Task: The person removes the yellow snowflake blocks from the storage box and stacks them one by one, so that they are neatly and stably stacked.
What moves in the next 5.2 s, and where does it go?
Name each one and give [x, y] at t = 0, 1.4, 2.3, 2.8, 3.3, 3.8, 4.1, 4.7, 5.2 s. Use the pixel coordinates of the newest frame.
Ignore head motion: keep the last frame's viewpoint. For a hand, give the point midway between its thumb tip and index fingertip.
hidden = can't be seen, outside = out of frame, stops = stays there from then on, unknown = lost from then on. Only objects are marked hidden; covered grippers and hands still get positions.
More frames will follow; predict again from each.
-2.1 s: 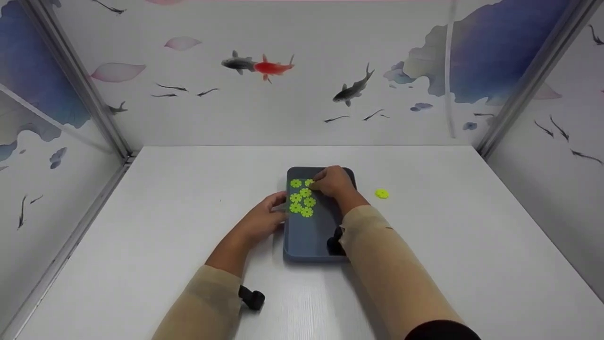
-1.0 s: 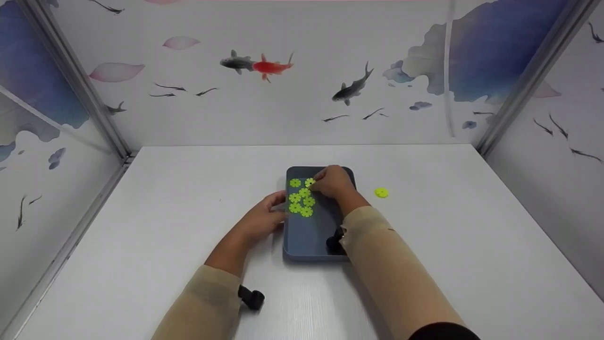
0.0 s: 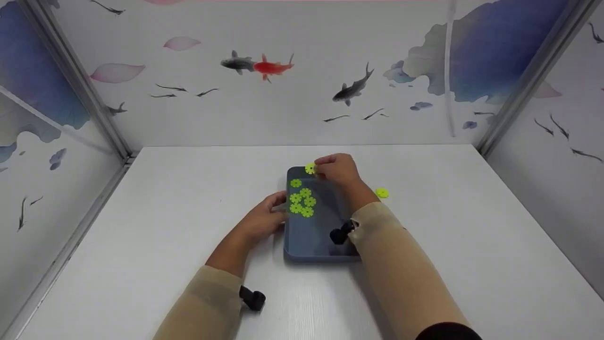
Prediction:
yellow snowflake block: [311, 169] [379, 173] [383, 190] stops
right hand: [320, 167] [388, 172] [393, 186] [393, 188] [393, 188] [390, 180] [375, 176] [340, 171] [317, 168]

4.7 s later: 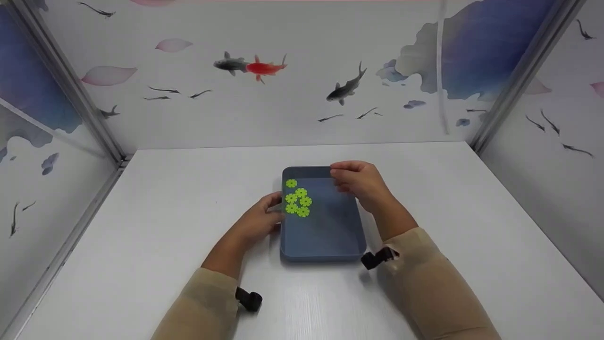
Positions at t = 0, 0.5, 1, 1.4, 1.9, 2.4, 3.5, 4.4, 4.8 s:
yellow snowflake block: [301, 193] [301, 193] [301, 193] [301, 193] [299, 193] [300, 191] [303, 185] [300, 171] [311, 165]
right hand: [335, 171] [311, 168] [306, 174] [306, 182] [305, 189] [306, 191] [309, 184] [310, 169] [321, 163]

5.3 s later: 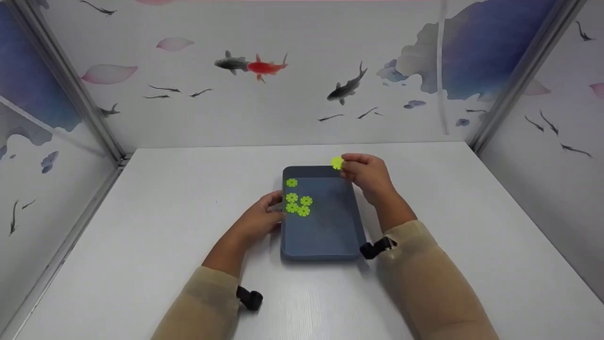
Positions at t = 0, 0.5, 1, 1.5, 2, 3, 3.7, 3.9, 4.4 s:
yellow snowflake block: [338, 163] [364, 166] [378, 177] [381, 186] stops
right hand: [346, 162] [373, 166] [386, 175] [390, 184] [391, 187] [391, 184] [361, 172] [349, 171] [322, 167]

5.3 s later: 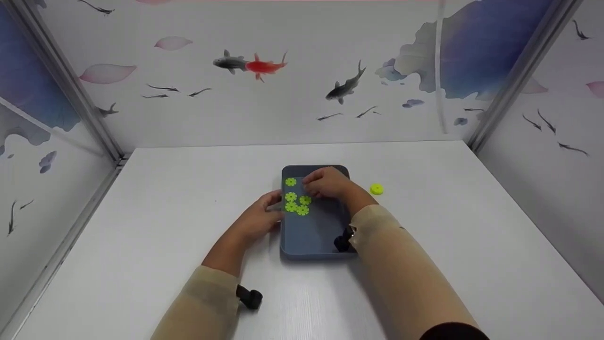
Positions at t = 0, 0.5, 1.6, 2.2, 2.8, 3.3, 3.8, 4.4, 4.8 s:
yellow snowflake block: [305, 200] [305, 201] [306, 196] [305, 195] [309, 184] [329, 171] [355, 169] [373, 173] [381, 180]
right hand: [308, 187] [310, 197] [313, 198] [312, 191] [316, 181] [337, 169] [362, 166] [379, 170] [388, 177]

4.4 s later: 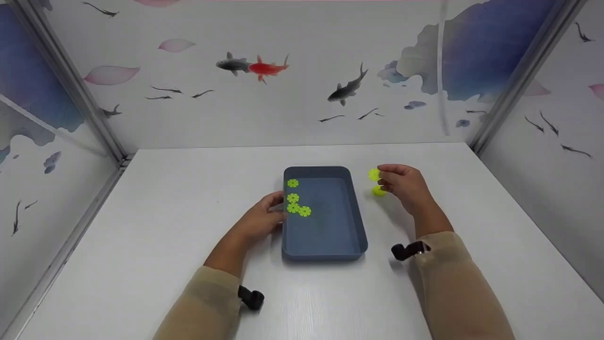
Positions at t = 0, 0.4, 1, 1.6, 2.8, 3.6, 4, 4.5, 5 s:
yellow snowflake block: [375, 175] [383, 181] [380, 187] stops
right hand: [381, 172] [390, 179] [388, 185] [388, 187] [375, 174] [335, 171] [313, 173] [304, 192] [307, 209]

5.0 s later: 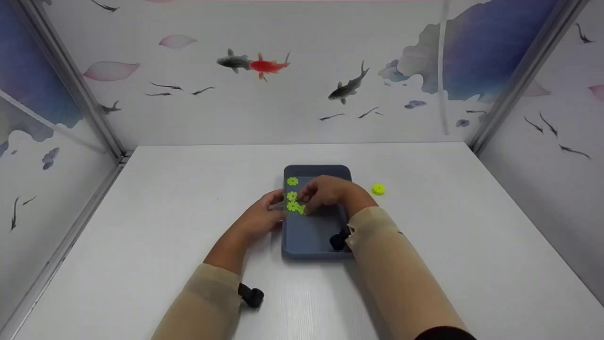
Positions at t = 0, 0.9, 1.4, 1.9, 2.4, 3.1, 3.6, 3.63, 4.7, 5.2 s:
yellow snowflake block: [303, 210] [304, 208] [304, 205] [304, 201] [305, 176] [337, 169] [360, 168] [362, 169] [382, 183] [380, 186]
right hand: [307, 207] [311, 209] [310, 202] [311, 195] [312, 171] [345, 166] [368, 165] [369, 166] [390, 183] [389, 185]

